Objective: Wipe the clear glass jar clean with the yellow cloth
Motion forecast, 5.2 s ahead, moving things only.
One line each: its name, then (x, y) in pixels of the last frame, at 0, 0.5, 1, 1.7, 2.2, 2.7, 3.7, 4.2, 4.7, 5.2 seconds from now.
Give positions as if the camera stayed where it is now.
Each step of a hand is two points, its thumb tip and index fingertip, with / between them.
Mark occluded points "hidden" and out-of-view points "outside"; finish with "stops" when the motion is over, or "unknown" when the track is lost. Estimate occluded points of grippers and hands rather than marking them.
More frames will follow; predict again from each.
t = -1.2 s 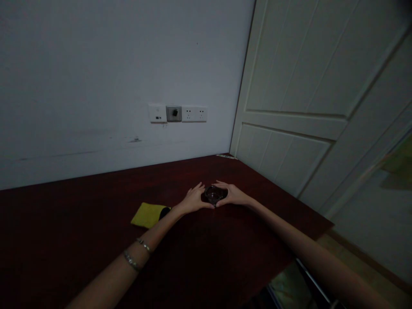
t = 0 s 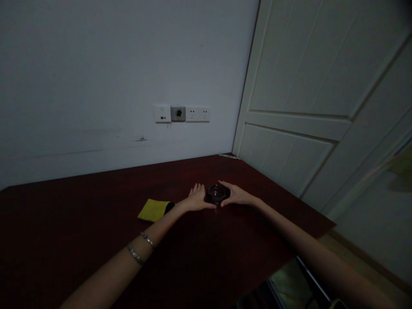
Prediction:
clear glass jar: (218, 194) (216, 196) (216, 196) (216, 196) (216, 196) (216, 196) (218, 196) (218, 196) (213, 191) (160, 186)
left hand: (217, 208)/(206, 186) (169, 180)/(161, 174) (127, 200)/(120, 196) (130, 209)/(123, 201) (118, 202)/(118, 198) (198, 215)/(189, 190) (219, 220)/(214, 202) (218, 212)/(214, 202) (213, 207)/(210, 198) (150, 205)/(156, 192)
right hand: (221, 206)/(217, 181) (193, 184)/(189, 165) (163, 193)/(160, 183) (164, 199)/(163, 196) (177, 191)/(171, 180) (224, 209)/(225, 175) (220, 215)/(223, 183) (220, 213)/(223, 182) (216, 208)/(219, 175) (156, 203)/(166, 165)

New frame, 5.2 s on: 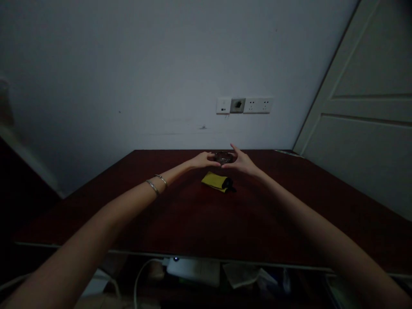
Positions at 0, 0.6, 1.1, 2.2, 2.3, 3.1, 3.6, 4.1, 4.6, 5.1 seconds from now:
clear glass jar: (223, 158) (171, 168) (168, 177) (167, 180) stops
yellow and black cloth: (217, 181) (217, 181) (217, 181) (217, 181) (216, 181) (212, 181) (213, 182) (203, 176) (187, 186) (191, 186)
left hand: (219, 166)/(222, 160) (166, 176)/(171, 170) (165, 184)/(168, 175) (161, 185)/(159, 170) (160, 182)/(160, 166) (187, 205)/(195, 198) (184, 207)/(192, 200) (190, 197)/(187, 176) (184, 186)/(187, 177) (178, 190)/(184, 179)
right hand: (223, 166)/(231, 142) (169, 177)/(178, 152) (167, 186)/(176, 161) (179, 184)/(182, 164) (192, 178)/(190, 167) (218, 183)/(212, 178) (220, 186)/(212, 181) (211, 167)/(202, 160) (187, 189)/(183, 182) (190, 186)/(191, 171)

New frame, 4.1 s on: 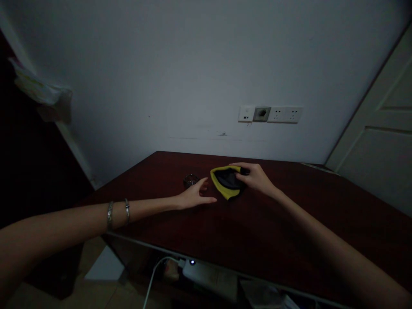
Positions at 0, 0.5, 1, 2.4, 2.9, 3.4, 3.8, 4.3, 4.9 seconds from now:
yellow and black cloth: (227, 182) (210, 190) (213, 190) (201, 202) (196, 203) (195, 188) (192, 185) stops
left hand: (215, 201)/(211, 180) (210, 189)/(213, 181) (203, 193)/(210, 182) (185, 207)/(186, 205) (168, 201)/(174, 201) (172, 187)/(176, 186) (176, 180)/(177, 174) (181, 173)/(184, 175) (184, 169)/(189, 174)
right hand: (237, 174)/(228, 166) (215, 193)/(210, 185) (217, 190)/(217, 176) (225, 200)/(216, 196) (217, 204)/(214, 202) (216, 184)/(209, 182) (207, 177)/(204, 169) (202, 169)/(198, 169) (201, 170)/(195, 169)

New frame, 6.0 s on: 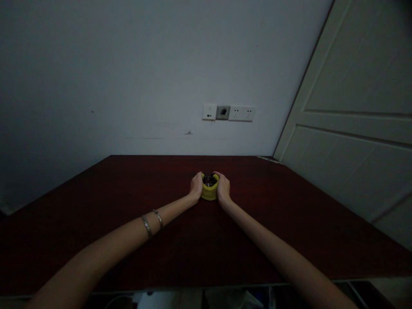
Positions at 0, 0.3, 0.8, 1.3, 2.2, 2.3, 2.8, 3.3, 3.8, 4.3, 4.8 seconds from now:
yellow and black cloth: (209, 192) (210, 195) (209, 196) (209, 196) (208, 196) (209, 196) (205, 195) (203, 193) (222, 165) (221, 160) (227, 169)
left hand: (200, 173)/(204, 178) (201, 176)/(205, 181) (200, 177)/(204, 182) (199, 178)/(204, 181) (199, 178)/(204, 182) (199, 178)/(204, 182) (189, 168)/(194, 171) (193, 151)/(196, 150) (221, 152)/(220, 146) (219, 157)/(220, 156) (200, 183)/(202, 170)
right hand: (220, 175)/(213, 172) (220, 178)/(213, 175) (218, 178)/(212, 175) (218, 178)/(211, 176) (216, 178)/(210, 175) (216, 178)/(210, 175) (216, 187)/(211, 182) (211, 190)/(209, 191) (226, 152)/(227, 153) (221, 160)/(225, 150) (226, 169)/(227, 169)

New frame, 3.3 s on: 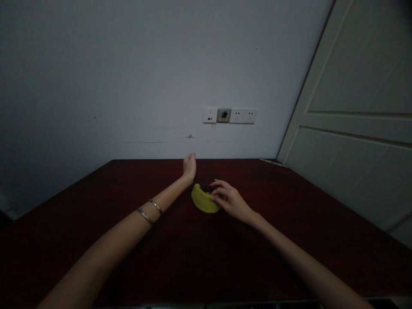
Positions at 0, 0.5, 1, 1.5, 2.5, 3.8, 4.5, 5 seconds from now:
clear glass jar: (209, 191) (209, 191) (209, 191) (209, 191) (206, 193) (209, 149) (200, 155) (197, 163)
yellow and black cloth: (205, 201) (224, 172) (222, 166) (230, 175) (223, 186) (231, 156) (216, 152) (207, 161)
left hand: (193, 155)/(197, 155) (222, 158)/(221, 152) (220, 163)/(221, 161) (201, 190)/(203, 175) (208, 209)/(207, 186) (211, 166)/(213, 154) (196, 155)/(206, 155) (198, 159)/(206, 163)
right hand: (213, 198)/(211, 199) (228, 158)/(229, 159) (223, 166)/(227, 155) (228, 175)/(229, 174) (222, 185)/(218, 185) (230, 154)/(227, 153) (225, 157)/(217, 149) (213, 170)/(202, 169)

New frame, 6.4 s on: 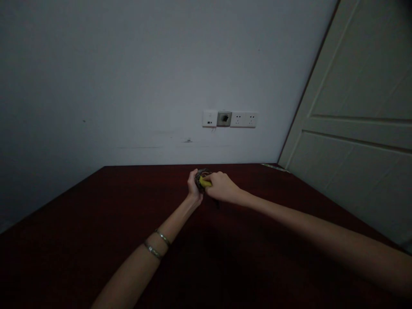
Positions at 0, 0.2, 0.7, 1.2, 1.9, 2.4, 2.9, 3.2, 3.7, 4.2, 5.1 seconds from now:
clear glass jar: (203, 180) (200, 179) (208, 178) (212, 186) (206, 181) (204, 177) (202, 172) (199, 171) (201, 175) (204, 181) hidden
yellow and black cloth: (206, 182) (204, 180) (221, 159) (217, 175) (212, 167) (215, 164) (204, 172) (203, 174) (211, 174) (212, 166) (210, 173)
left hand: (196, 169)/(202, 173) (193, 169)/(201, 171) (202, 169)/(214, 173) (212, 172)/(225, 185) (202, 169)/(214, 175) unknown
right hand: (208, 189)/(206, 191) (206, 182)/(205, 184) (227, 163)/(217, 152) (237, 184)/(211, 182) (213, 180)/(204, 179) (211, 178)/(208, 178) (210, 181)/(205, 181) (203, 173)/(201, 179) (214, 170)/(206, 173) (218, 175)/(204, 170) (210, 188)/(205, 187)

